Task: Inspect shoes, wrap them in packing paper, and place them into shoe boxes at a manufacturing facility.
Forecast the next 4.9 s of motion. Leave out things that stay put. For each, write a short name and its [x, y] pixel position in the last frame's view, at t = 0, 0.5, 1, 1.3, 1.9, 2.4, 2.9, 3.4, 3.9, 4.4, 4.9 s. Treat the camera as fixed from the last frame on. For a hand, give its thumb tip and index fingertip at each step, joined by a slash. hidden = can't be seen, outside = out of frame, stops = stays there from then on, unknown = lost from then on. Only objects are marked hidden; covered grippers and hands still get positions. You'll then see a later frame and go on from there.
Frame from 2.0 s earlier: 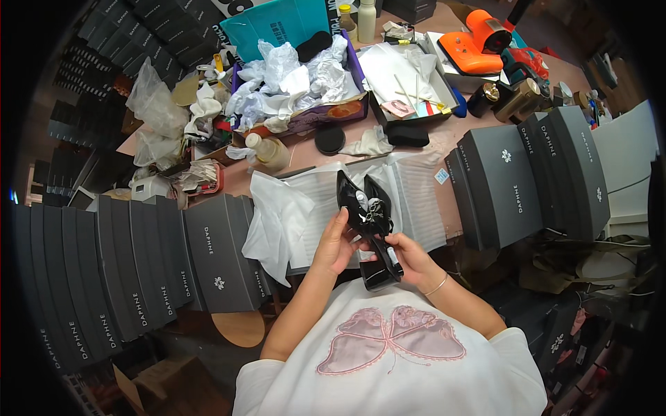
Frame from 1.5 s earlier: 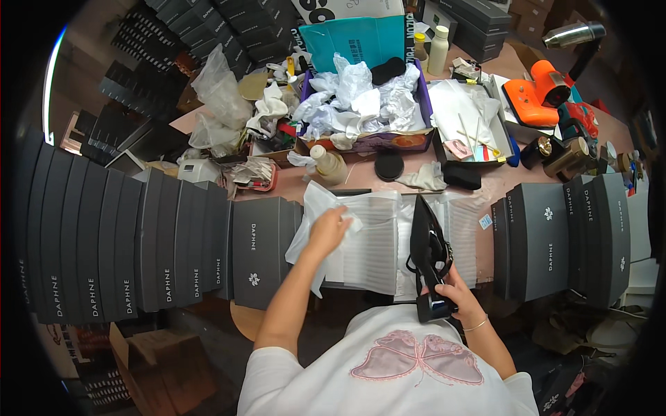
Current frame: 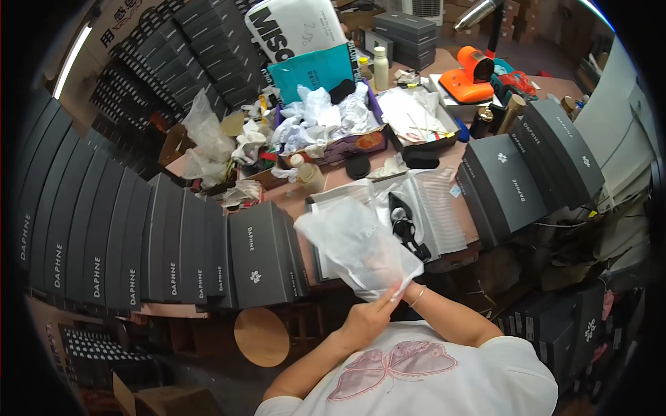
black pointed slingback shoe: [406, 226] [406, 226] [402, 231] [400, 221] [423, 216] [463, 193] [448, 186] [386, 202] [380, 232] [402, 230] [391, 223]
white shoe dust bag: [357, 248] [493, 189] [525, 164] stops
white shoe dust bag: [387, 213] [387, 213] [387, 213] [387, 213] [393, 227] [396, 207] [372, 135] [348, 173] [354, 183] [378, 192] [383, 216]
striped white packing sheet: [406, 216] [406, 216] [406, 216] [406, 216] [370, 227] [396, 196] stops
left hand: [379, 315]/[395, 293] [425, 284]/[433, 262] [402, 245]/[390, 250] [396, 237]/[389, 238] [383, 209]/[381, 205] [377, 184]/[379, 179] [356, 163]/[353, 165] [363, 208]/[378, 183] [376, 222]/[386, 207] [384, 235]/[394, 214] [319, 196]/[314, 192]
right hand: [371, 262]/[367, 245] [485, 212]/[486, 195] [461, 252]/[459, 234] [410, 250]/[403, 228] [433, 247]/[433, 226] [480, 216]/[463, 202] [476, 206]/[453, 203] [405, 221]/[397, 202] [383, 240]/[377, 220] [402, 203]/[392, 201] [405, 241]/[401, 223]

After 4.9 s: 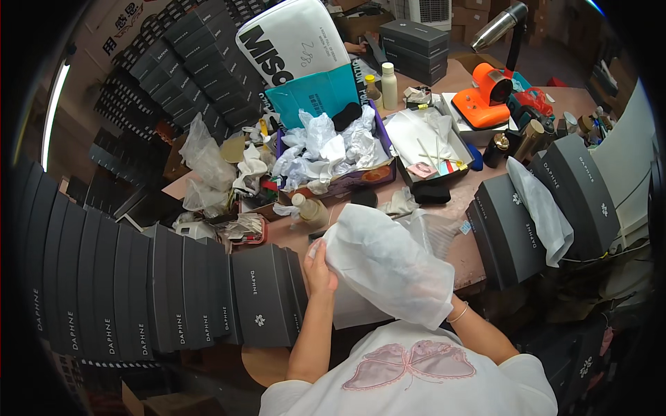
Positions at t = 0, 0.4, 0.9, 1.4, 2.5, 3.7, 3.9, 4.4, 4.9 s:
white shoe dust bag: [542, 211] [542, 211] [542, 211] [542, 211] [542, 211] [522, 218] [447, 260] [371, 276] [398, 257]
white shoe dust bag: [387, 265] [400, 229] [369, 249] [419, 253] [393, 256] [393, 256] [393, 256] hidden hidden
striped white packing sheet: [390, 260] [390, 260] [390, 260] [371, 265] [413, 250] [419, 250] stops
left hand: [320, 244]/[316, 235] [406, 295]/[412, 308] [359, 275]/[367, 266] [345, 280]/[317, 265] [407, 279]/[405, 269] [474, 252]/[481, 255] [445, 263]/[463, 265] [333, 294]/[319, 272] [400, 278]/[390, 267]
right hand: [409, 288]/[406, 271] [399, 265]/[408, 247] [371, 299]/[362, 280] [424, 277]/[431, 251] [425, 273]/[428, 266] [536, 203]/[532, 190] [462, 261]/[452, 249] [424, 297]/[410, 286] [405, 294]/[409, 283]

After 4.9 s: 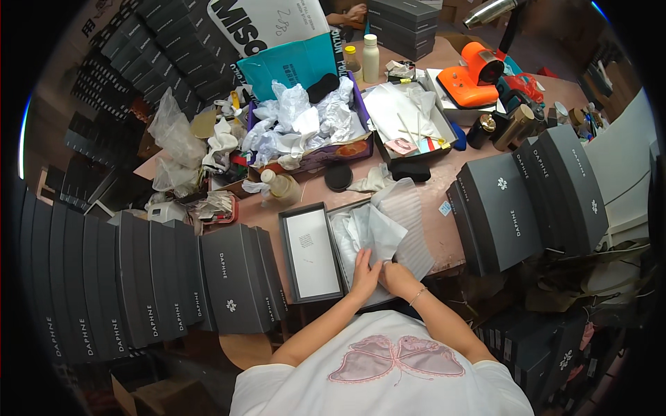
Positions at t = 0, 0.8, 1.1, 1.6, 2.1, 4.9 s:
striped white packing sheet: [395, 234] [359, 245] [367, 253] hidden hidden hidden
gray shoe box base: [364, 255] [364, 255] [371, 254] [362, 258] [573, 200] [578, 183]
gray DAPHNE box lid: [311, 253] [304, 248] [312, 226] [361, 253] [601, 201] [586, 176]
gray DAPHNE box lid: [227, 279] [227, 279] [227, 279] [227, 279] [227, 279] [320, 267]
left hand: [376, 260]/[366, 247] [333, 283]/[326, 277] [309, 291]/[317, 281] [346, 280]/[348, 277] [487, 278]/[491, 230] [299, 312]/[295, 309]
right hand: [381, 277]/[386, 266] [364, 282]/[356, 255] [382, 260]/[373, 245] [378, 252]/[385, 247] [615, 217]/[604, 186] [378, 265]/[379, 250]

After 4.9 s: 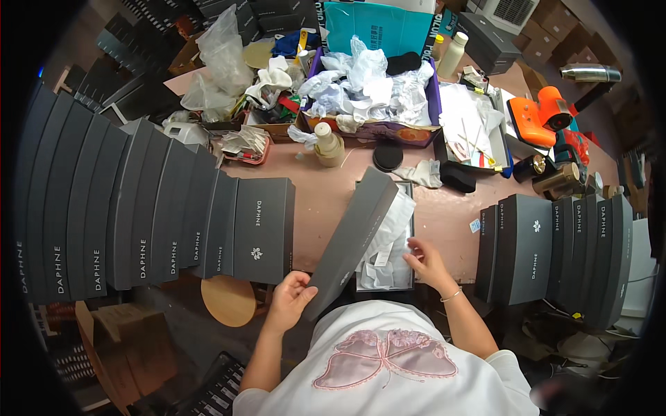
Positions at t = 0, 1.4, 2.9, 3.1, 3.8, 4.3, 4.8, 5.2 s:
gray DAPHNE box lid: [352, 244] [261, 224] stops
striped white packing sheet: [387, 237] [379, 232] [336, 222] [336, 222] [336, 222] [336, 222] [349, 225] [354, 230]
small white paper tags: [381, 255] hidden [352, 229] [347, 229] [332, 225] [357, 238] [375, 254] hidden
white shoe dust bag: hidden hidden [382, 226] [379, 228] [386, 238] [447, 215] [455, 249] [455, 249]
left hand: [315, 286]/[311, 281] [283, 265]/[278, 253] [352, 227]/[352, 228] [345, 226]/[347, 228] [332, 218]/[336, 219] [355, 236]/[356, 224] [379, 252]/[370, 231] [377, 255]/[375, 236]
right hand: [403, 259]/[407, 243] [375, 257]/[369, 239] [373, 264]/[381, 263] [376, 260]/[382, 260] [385, 257]/[378, 252] [451, 251]/[453, 240] [409, 239]/[411, 234] [424, 242]/[433, 228]

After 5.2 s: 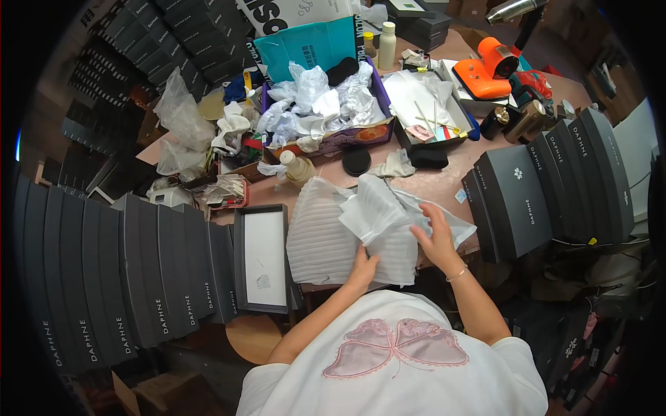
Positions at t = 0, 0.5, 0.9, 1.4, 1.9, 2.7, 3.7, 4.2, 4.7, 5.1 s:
gray shoe box base: [380, 239] [380, 239] [380, 239] [380, 239] [367, 242] [350, 242] [348, 234] stops
striped white packing sheet: [343, 237] [379, 231] [378, 228] [379, 227] [399, 223] [351, 241] [350, 227] stops
white shoe dust bag: [439, 224] [439, 224] hidden hidden hidden [430, 220] [334, 268] [303, 237] [300, 244] [300, 244]
black slingback shoe with chain: hidden hidden hidden hidden hidden hidden [377, 286] [377, 214] [343, 251] [352, 253]
black shoe in white dust bag: [373, 213] [379, 239] [371, 236] [362, 240] [366, 242] [357, 241] [343, 222] stops
crumpled tissue wad: hidden hidden hidden hidden hidden hidden hidden [365, 198] [331, 241] [341, 235]
left hand: [377, 255]/[371, 238] [341, 272]/[345, 240] [333, 279]/[340, 269] [340, 303]/[335, 284] [352, 243]/[343, 234] [329, 241]/[320, 234] [262, 245]/[280, 235] [323, 266]/[313, 245] [343, 254]/[354, 251] [364, 275]/[356, 252]
right hand: [413, 227]/[417, 212] [445, 247]/[436, 258] [370, 262]/[371, 227] [360, 255]/[365, 222] [387, 245]/[390, 221] [401, 235]/[407, 204] [368, 297]/[359, 264] [394, 248]/[401, 220] [376, 246]/[371, 236] [349, 239]/[346, 228]

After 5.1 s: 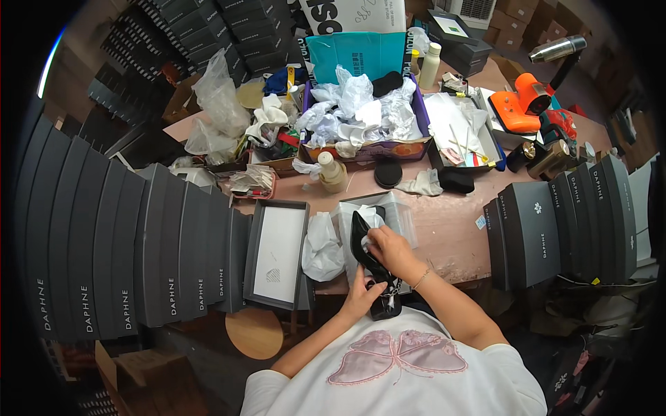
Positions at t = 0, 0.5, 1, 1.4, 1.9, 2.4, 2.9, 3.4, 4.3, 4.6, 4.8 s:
black slingback shoe with chain: [373, 262] [389, 261] [388, 261] [387, 262] [382, 262] [373, 269] [375, 271] [391, 263] [395, 255] [390, 259] [385, 262]
crumpled tissue wad: [367, 242] [389, 244] [429, 208] [423, 205] [423, 205] [423, 205] [423, 205] [423, 205] [423, 205] [423, 205] [418, 206]
white toe insert: hidden hidden [384, 249] [384, 248] [413, 209] [413, 209] [413, 209] [407, 213] [398, 243] [390, 243] [386, 251]
left hand: [382, 284]/[376, 262] [396, 284]/[384, 263] [391, 280]/[386, 265] [397, 287]/[379, 263] [390, 289]/[374, 263] [344, 225]/[369, 238] [355, 231]/[375, 239] [395, 286]/[380, 261] [403, 282]/[390, 258] [394, 283]/[378, 259] [389, 288]/[371, 268]
right hand: [373, 248]/[371, 236] [394, 252]/[392, 242] [429, 213]/[435, 206] [389, 257]/[387, 249] [380, 261]/[384, 258] [345, 256]/[361, 256] [362, 279]/[369, 260] [413, 207]/[411, 195] [405, 257]/[400, 243] [394, 241]/[392, 233] [419, 211]/[422, 195]

